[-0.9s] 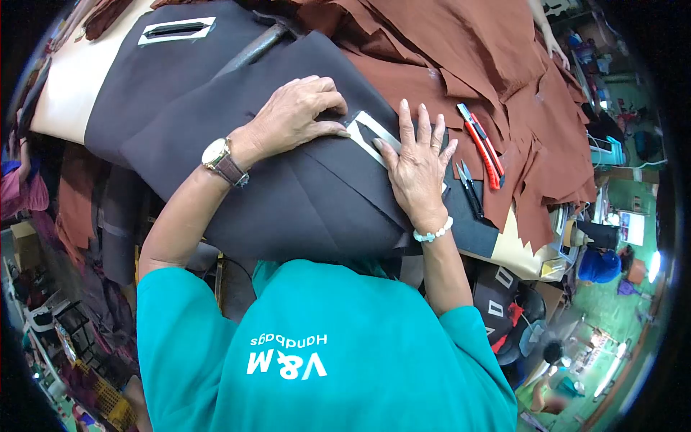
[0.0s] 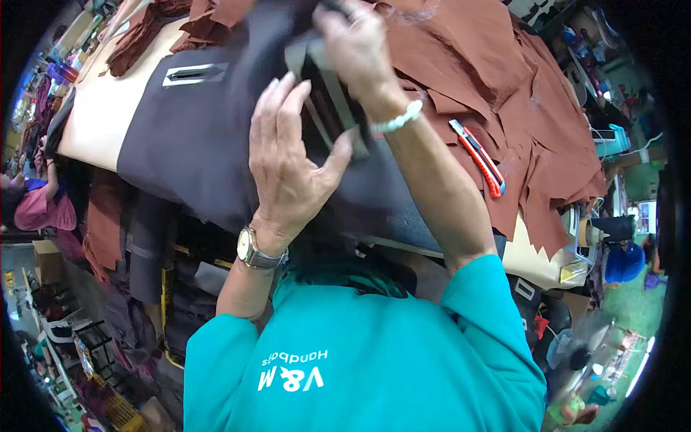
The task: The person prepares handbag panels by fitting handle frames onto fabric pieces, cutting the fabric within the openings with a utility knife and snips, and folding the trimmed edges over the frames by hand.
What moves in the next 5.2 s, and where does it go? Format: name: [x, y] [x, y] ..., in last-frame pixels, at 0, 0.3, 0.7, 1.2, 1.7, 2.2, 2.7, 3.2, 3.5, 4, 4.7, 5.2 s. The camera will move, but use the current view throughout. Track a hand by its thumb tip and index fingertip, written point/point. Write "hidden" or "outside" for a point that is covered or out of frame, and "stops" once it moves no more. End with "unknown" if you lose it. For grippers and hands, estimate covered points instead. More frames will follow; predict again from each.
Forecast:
dark gray fabric panel with white handle frame: [313, 113] [335, 41] [407, 106] [402, 115] [402, 120] [395, 123] [388, 121] [385, 123] [388, 113] [353, 95] [169, 315] [191, 163]
left hand: [343, 132]/[309, 82] [385, 96]/[409, 64] [399, 190]/[418, 181] [403, 196]/[397, 183] [392, 196]/[399, 189] [353, 194]/[354, 186] [338, 194]/[335, 175] [336, 193]/[333, 172] [313, 159]/[302, 125] [188, 114]/[185, 105] [93, 303]/[89, 296] [106, 90]/[110, 89]
right hand: [318, 17]/[320, 23] [490, 81]/[496, 66] [535, 193]/[561, 186] [428, 204]/[432, 186] [438, 204]/[441, 194] [422, 193]/[438, 160] [397, 190]/[413, 155] [351, 191]/[358, 150] [393, 166]/[397, 130] [374, 150]/[378, 131] [223, 351]/[215, 337] [260, 93]/[262, 65]

